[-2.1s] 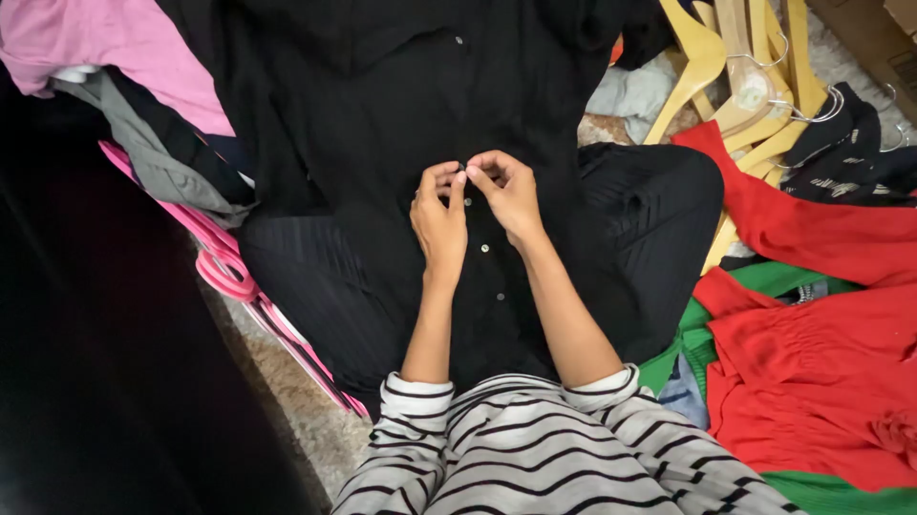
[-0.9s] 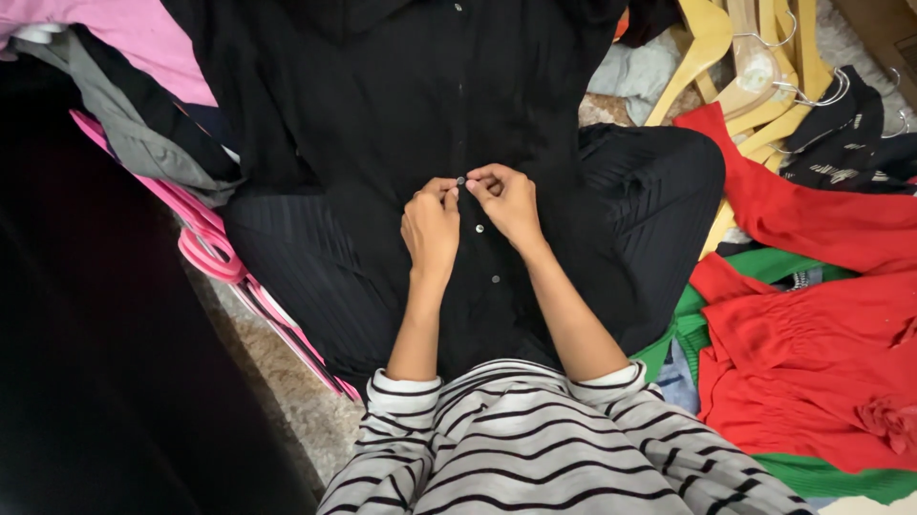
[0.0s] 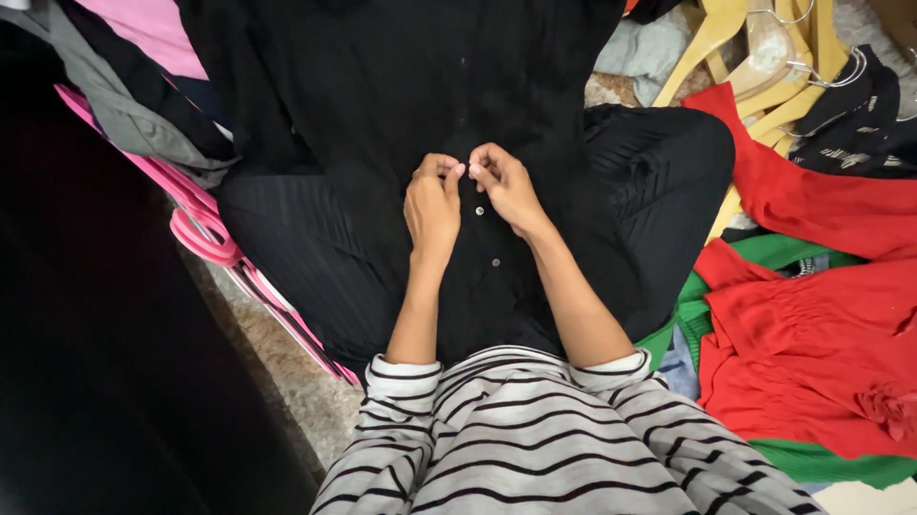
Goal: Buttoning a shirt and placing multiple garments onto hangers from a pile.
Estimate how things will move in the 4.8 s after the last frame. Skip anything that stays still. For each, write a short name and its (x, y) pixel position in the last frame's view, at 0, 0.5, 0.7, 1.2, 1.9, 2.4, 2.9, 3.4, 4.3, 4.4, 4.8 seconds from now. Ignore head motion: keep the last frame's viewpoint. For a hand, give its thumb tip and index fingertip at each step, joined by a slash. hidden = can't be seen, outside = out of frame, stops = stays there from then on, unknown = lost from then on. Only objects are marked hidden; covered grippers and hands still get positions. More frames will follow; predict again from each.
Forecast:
black button-up shirt: (454, 83) (454, 88) (454, 87) (452, 93) (457, 116) (460, 118) (462, 118) (461, 126) stops
left hand: (458, 166)/(454, 165) (455, 166)/(460, 158) (453, 169)/(444, 148) (442, 161)/(438, 157) (483, 213)/(477, 212) (478, 210)/(477, 212) (482, 207)/(482, 207) (497, 264)/(493, 261) (494, 259)/(492, 258) stops
right hand: (472, 166)/(467, 165) (466, 168)/(464, 167) (466, 167)/(463, 167) (475, 204)/(475, 190) (487, 207)/(489, 203) (485, 209)/(487, 203) (490, 212)/(488, 209) (511, 258)/(505, 253) (505, 257)/(504, 250) stops

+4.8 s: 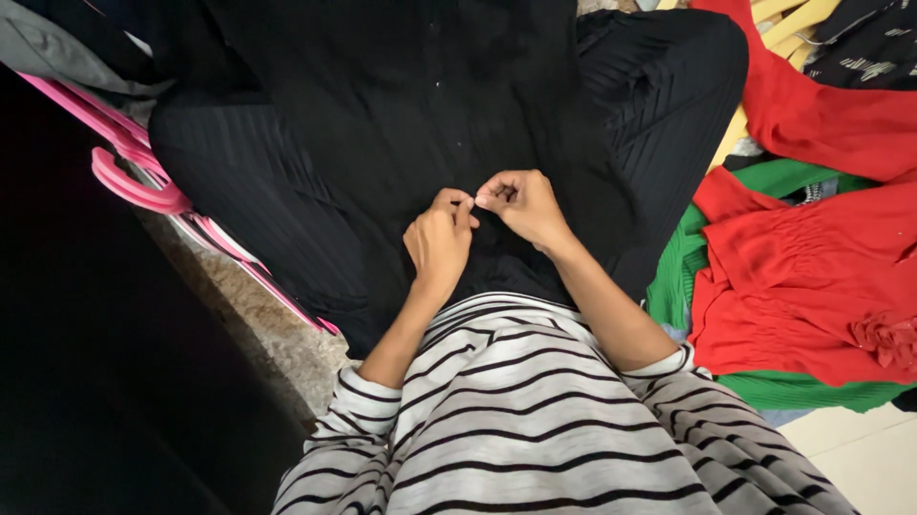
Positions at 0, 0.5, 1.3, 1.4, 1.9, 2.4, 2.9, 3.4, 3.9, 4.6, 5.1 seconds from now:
black button-up shirt: (427, 54) (418, 29) (432, 78) (432, 78) (432, 78) (411, 86) (397, 90) (394, 97) (398, 87) (400, 86) (411, 88)
left hand: (466, 202)/(466, 203) (447, 154)/(457, 151) outside outside outside outside outside outside outside outside outside
right hand: (478, 202)/(477, 198) (479, 175)/(482, 164) outside outside outside outside outside outside outside outside outside

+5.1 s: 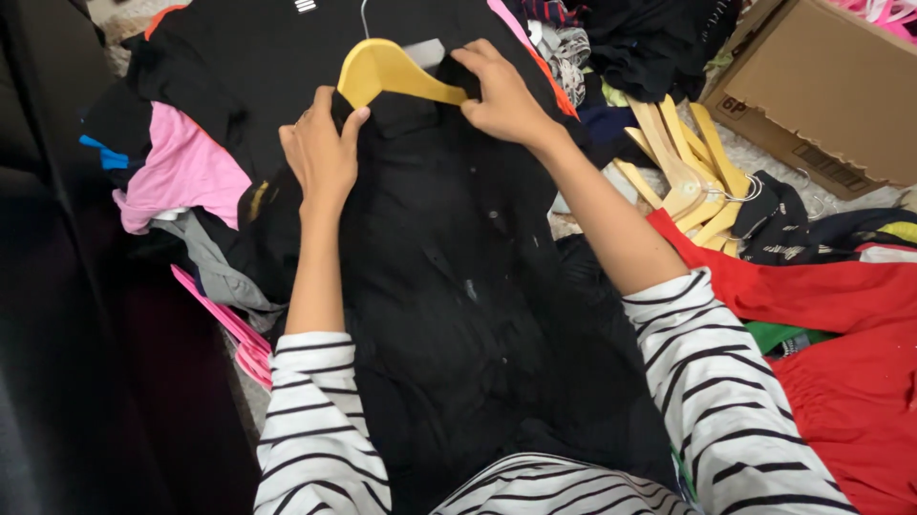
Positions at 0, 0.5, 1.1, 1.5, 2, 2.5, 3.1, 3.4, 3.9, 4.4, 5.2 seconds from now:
yellow wooden hanger: (375, 66) (352, 77) (352, 77) (352, 77) (352, 77) (352, 77) (352, 77) hidden hidden hidden hidden
left hand: (364, 107)/(339, 104) (366, 113)/(323, 80) (410, 182)/(405, 185) (409, 182)/(408, 177) (410, 188)/(407, 180) (413, 191)/(408, 179) (405, 197)/(390, 184) (417, 232)/(405, 225) (404, 244)/(397, 243) (421, 245)/(416, 240) (422, 243)/(416, 237)
right hand: (474, 103)/(451, 51) (471, 134)/(454, 126) (439, 198)/(440, 194) (418, 181)/(417, 178) (415, 184)/(417, 174) (416, 186)/(420, 173) (436, 198)/(434, 190) (436, 229)/(437, 222) (440, 231)/(443, 227) (423, 240)/(424, 232) (424, 236)/(426, 229)

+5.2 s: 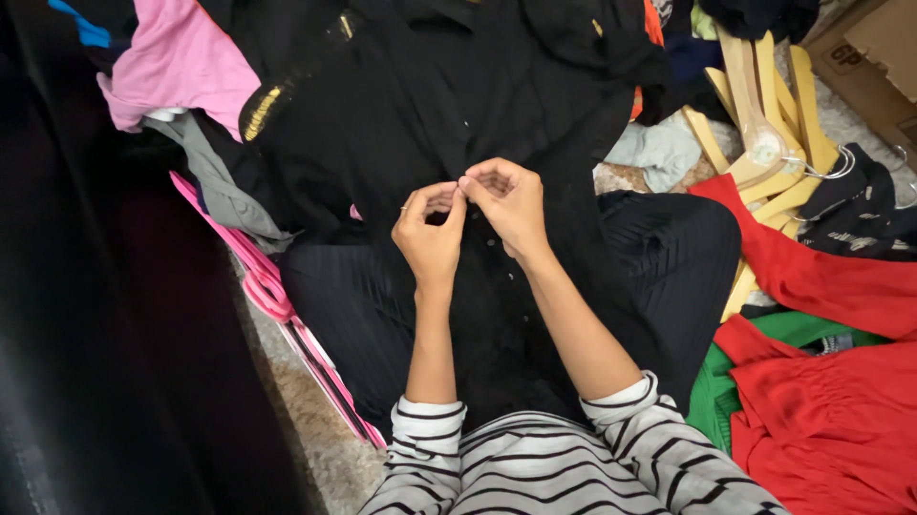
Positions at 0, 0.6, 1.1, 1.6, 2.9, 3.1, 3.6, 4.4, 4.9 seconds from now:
left hand: (458, 189)/(453, 182) (452, 171)/(447, 156) (459, 221)/(450, 215) (463, 224)/(458, 221) (468, 225)/(464, 223) (468, 226)/(465, 222) (459, 211)/(453, 206) (470, 243)/(466, 238) (473, 250)/(467, 235)
right hand: (461, 179)/(464, 171) (481, 187)/(480, 177) (473, 219)/(478, 205) (465, 224)/(470, 217) (470, 219)/(474, 212) (474, 220)/(479, 212) (466, 256)/(475, 231) (478, 250)/(477, 237) (516, 228)/(521, 217)

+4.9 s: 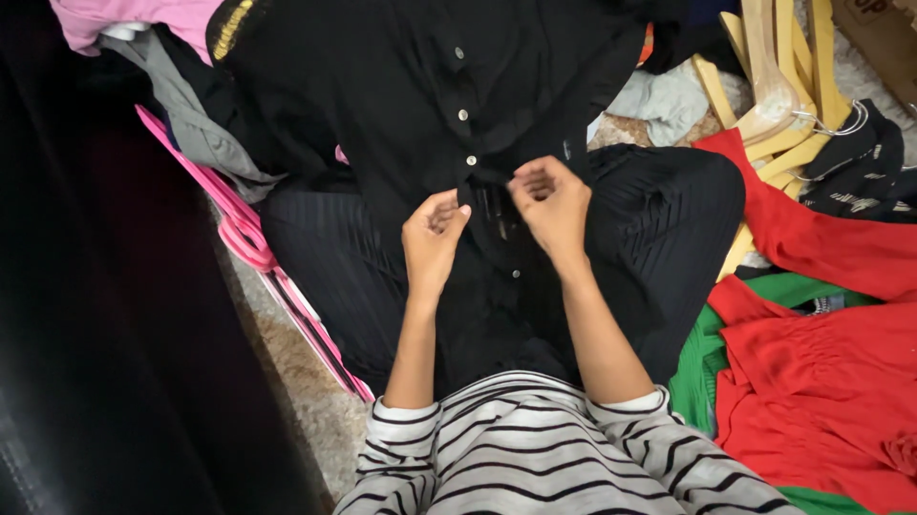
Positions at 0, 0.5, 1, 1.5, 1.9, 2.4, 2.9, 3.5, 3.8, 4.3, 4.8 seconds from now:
left hand: (468, 207)/(462, 191) (471, 211)/(466, 194) (474, 214)/(471, 195) (473, 212)/(471, 193) (473, 213)/(470, 185) (473, 211)/(465, 188) (431, 201)/(443, 195) (455, 237)/(445, 211) (454, 239)/(442, 207) (462, 238)/(449, 206) (467, 239)/(450, 208)
right hand: (514, 184)/(519, 172) (476, 209)/(487, 194) (479, 211)/(486, 188) (475, 207)/(486, 181) (478, 205)/(488, 181) (482, 200)/(506, 180) (485, 230)/(478, 221) (473, 238)/(471, 232) (495, 231)/(496, 227) (475, 239)/(476, 233) (477, 239)/(478, 220)

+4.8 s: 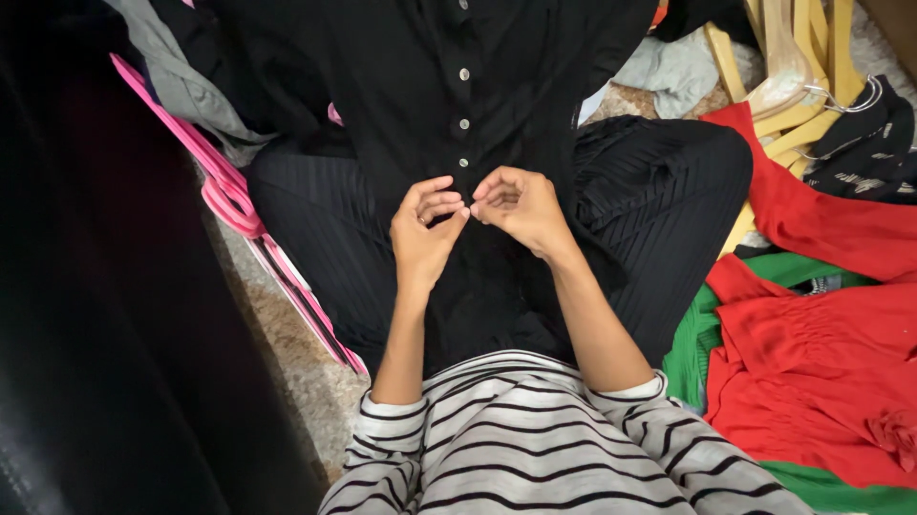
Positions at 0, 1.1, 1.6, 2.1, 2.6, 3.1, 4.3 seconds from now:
left hand: (464, 212)/(448, 179) (455, 200)/(454, 188) (452, 177)/(450, 176) (440, 179)/(454, 170) (414, 203)/(421, 183) (446, 205)/(429, 214) (449, 207)/(443, 185)
right hand: (474, 212)/(476, 193) (487, 189)/(506, 183) (481, 190)/(488, 178) (461, 217)/(459, 194) (458, 209)/(453, 198) (454, 221)/(451, 211) (495, 192)/(500, 185)

